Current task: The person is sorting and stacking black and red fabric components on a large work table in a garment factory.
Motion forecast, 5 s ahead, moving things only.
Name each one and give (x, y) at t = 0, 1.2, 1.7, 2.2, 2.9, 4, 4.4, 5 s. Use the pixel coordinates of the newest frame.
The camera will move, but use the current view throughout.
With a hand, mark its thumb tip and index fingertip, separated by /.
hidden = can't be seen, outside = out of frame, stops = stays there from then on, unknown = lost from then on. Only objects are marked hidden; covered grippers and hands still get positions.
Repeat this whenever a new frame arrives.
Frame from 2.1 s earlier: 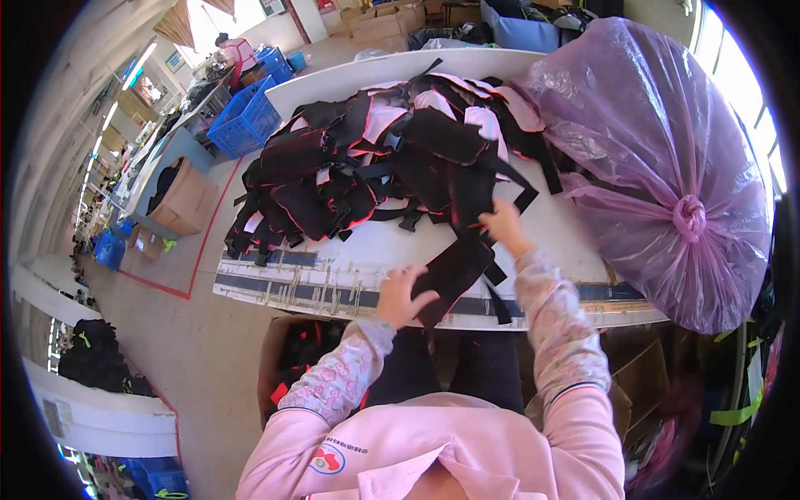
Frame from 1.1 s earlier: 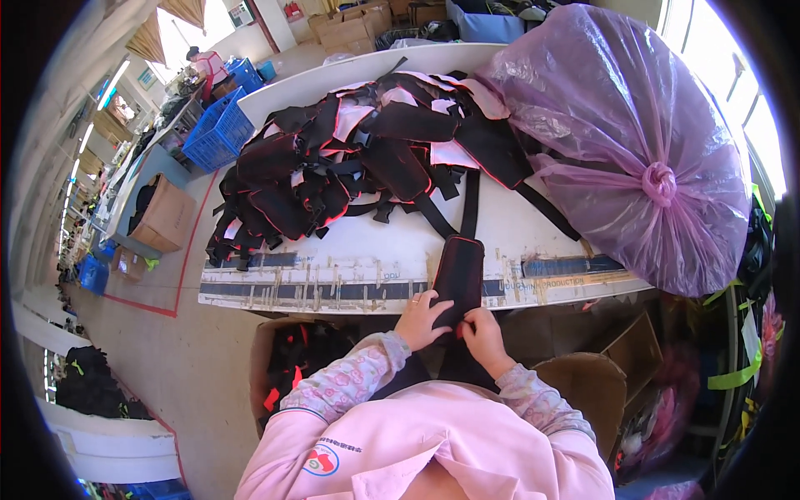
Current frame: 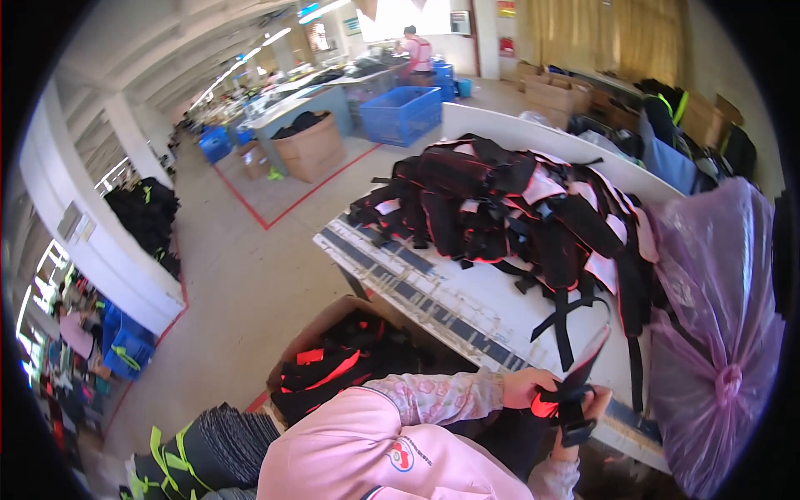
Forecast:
black padded strap piece with red trim: (575, 381) (574, 389) (556, 339) (550, 355) (523, 314) hidden hidden hidden
black padded strap piece with red trim: (556, 254) (556, 254) (556, 254) (556, 254) (556, 254) (546, 250) (543, 340) (527, 338)
left hand: (553, 387)/(557, 396) (555, 381)/(561, 389) (537, 324)/(543, 333) (546, 359)/(538, 357) (531, 272)/(517, 275) (545, 264)/(533, 268) (509, 345)/(514, 337) (518, 387)/(525, 362)
right hand: (591, 388)/(590, 391) (606, 390)/(600, 382) (557, 364)/(558, 352) (530, 376)/(558, 372) (512, 382)/(509, 397) (543, 483)/(551, 476) (575, 342)/(583, 308) (532, 387)/(539, 373)

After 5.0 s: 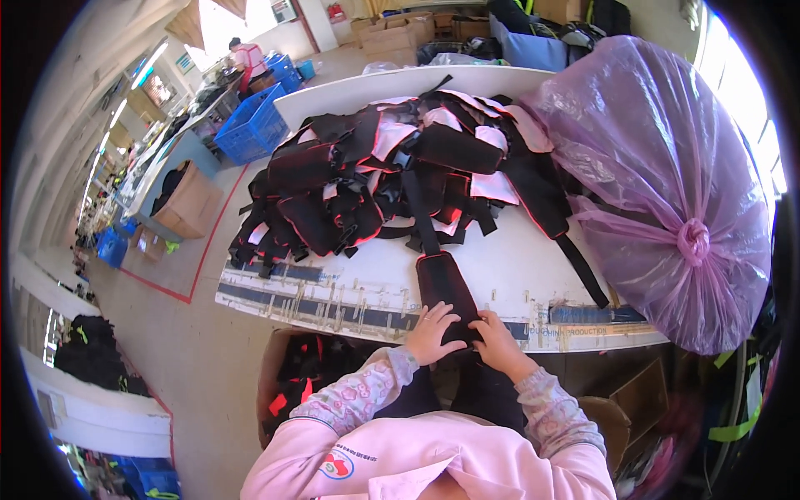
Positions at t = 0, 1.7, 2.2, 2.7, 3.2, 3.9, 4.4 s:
black padded strap piece with red trim: (446, 295) (459, 285) (448, 298) (483, 297) (477, 319) (430, 296) (457, 317)
left hand: (463, 345)/(457, 318) (430, 316)/(437, 302) (426, 291)/(439, 295) (452, 304)/(462, 301) (445, 299)/(452, 312) (389, 266)/(419, 273) (450, 304)/(455, 293)
right hand: (476, 339)/(476, 324) (465, 308)/(468, 305) (465, 304)/(466, 305) (515, 306)/(515, 308) (524, 304)/(514, 307) (482, 298)/(472, 303) (446, 330)/(473, 299)

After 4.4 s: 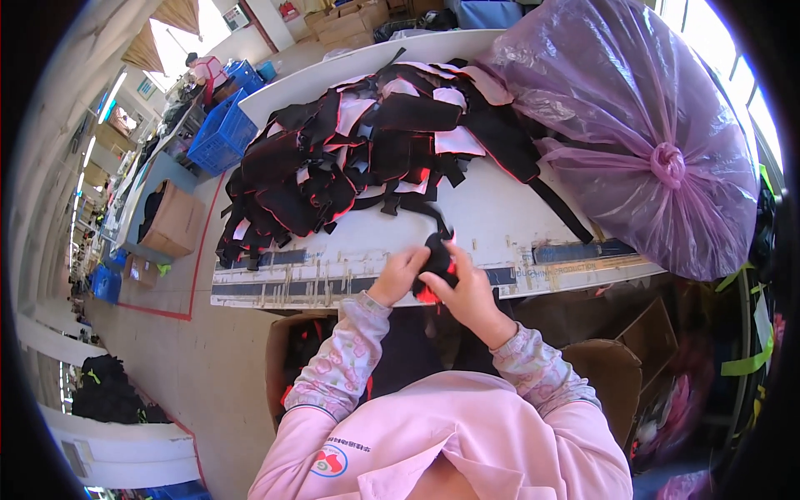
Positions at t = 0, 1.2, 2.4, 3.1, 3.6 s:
black padded strap piece with red trim: (436, 265) (494, 298) hidden hidden hidden
pile of black, red and pink fabric pieces: (350, 147) (350, 147) (386, 175) (376, 180) (352, 176)
left hand: (428, 255)/(432, 245) (426, 211)/(425, 215) (301, 155)/(294, 156) (334, 169)/(320, 159) (246, 235)/(237, 237)
right hand: (427, 279)/(449, 245) (580, 406)/(577, 413) (436, 102)/(448, 93) (474, 129)/(484, 110) (446, 252)/(451, 212)

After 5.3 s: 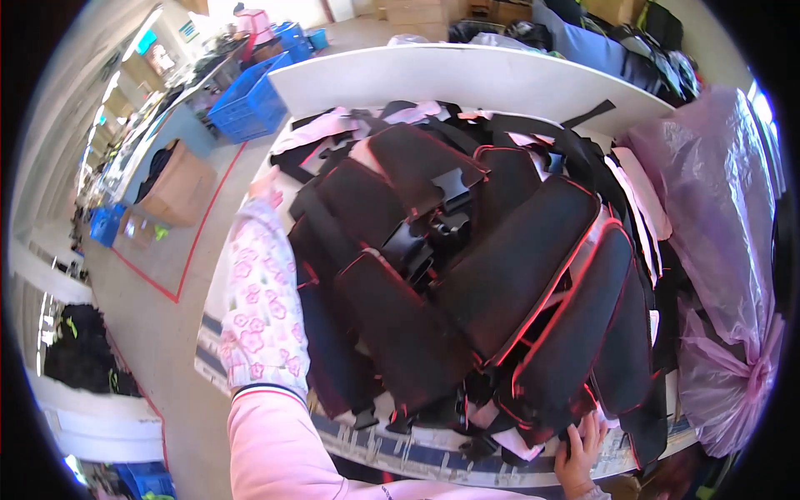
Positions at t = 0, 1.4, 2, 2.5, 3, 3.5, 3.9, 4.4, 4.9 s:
black padded strap piece with red trim: (646, 419) (646, 419) (646, 419) (646, 419) (654, 431) (645, 427) (661, 481) (590, 483) (580, 469)
black padded strap piece with buckle: hidden (329, 139) (323, 150) (317, 133) (622, 341) (632, 372) stops
left hand: (291, 165)/(281, 181) (321, 161)/(323, 161) (312, 188)/(309, 175) (266, 134)/(267, 120) (573, 395)/(577, 389) (595, 389)/(602, 332) (611, 460)/(611, 433) (577, 492)/(582, 472) (562, 464)/(565, 442)
right hand: (571, 447)/(576, 429) (572, 443)/(577, 426) (571, 451)/(573, 439) (557, 441)/(572, 417) (623, 443)/(641, 431) (624, 445)/(633, 434) (672, 490)/(673, 489) outside/(601, 491) outside/(582, 494)

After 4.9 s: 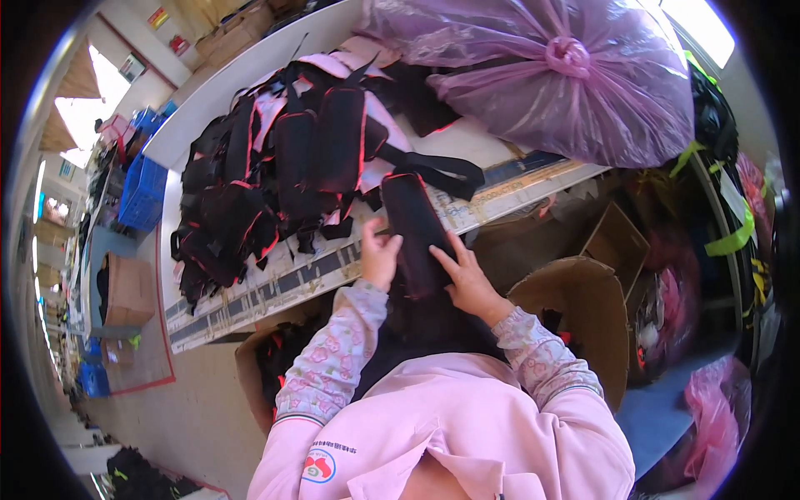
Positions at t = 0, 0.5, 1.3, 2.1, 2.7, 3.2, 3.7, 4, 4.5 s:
black padded strap piece with red trim: (415, 234) (419, 207) (392, 216) (420, 228) (388, 215) (418, 239) (394, 209) (354, 148) (375, 147)
left hand: (398, 240)/(380, 221) (419, 254)/(411, 233) (381, 241)/(405, 230) (365, 238)/(394, 227) (355, 209)/(385, 202) (390, 220)/(409, 229) (379, 183)/(378, 195) (316, 98)/(300, 115) (285, 67)/(277, 81)
right hand: (452, 286)/(434, 252) (444, 237)/(441, 227) (426, 229)/(430, 223) (441, 215)/(439, 233) (434, 220)/(420, 220) (398, 256)/(418, 219) (381, 238)/(401, 189) (381, 224)/(395, 226) (474, 314)/(478, 317)

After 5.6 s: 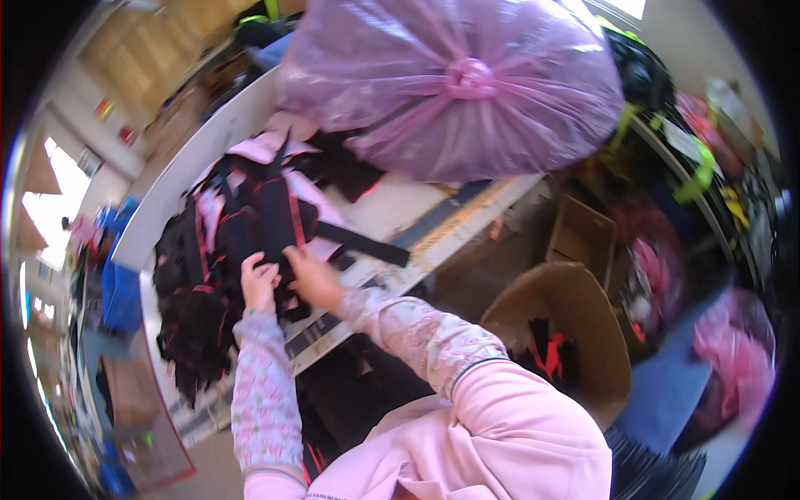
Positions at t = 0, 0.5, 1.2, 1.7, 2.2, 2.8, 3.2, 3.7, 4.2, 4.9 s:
black padded strap piece with buckle: (280, 219) (304, 244) (316, 251) (339, 263) (334, 287) (343, 307) (335, 308) (323, 288) (325, 292) (368, 307)
left hand: (279, 265)/(267, 254) (307, 294)/(303, 282) (321, 285)/(317, 277) (325, 298)/(331, 287) (342, 305)/(335, 291) (316, 309)/(334, 296) (300, 304)/(324, 300) (323, 299)/(318, 292) (339, 296)/(332, 305) (291, 261)/(289, 261)
right hand: (298, 283)/(294, 253) (326, 291)/(328, 264) (345, 272)/(345, 263) (364, 277)/(360, 269) (360, 275)/(363, 278) (376, 271)/(382, 276) (368, 270)/(367, 283) (350, 315)/(351, 285) (346, 331)/(354, 288) (521, 387)/(522, 387)

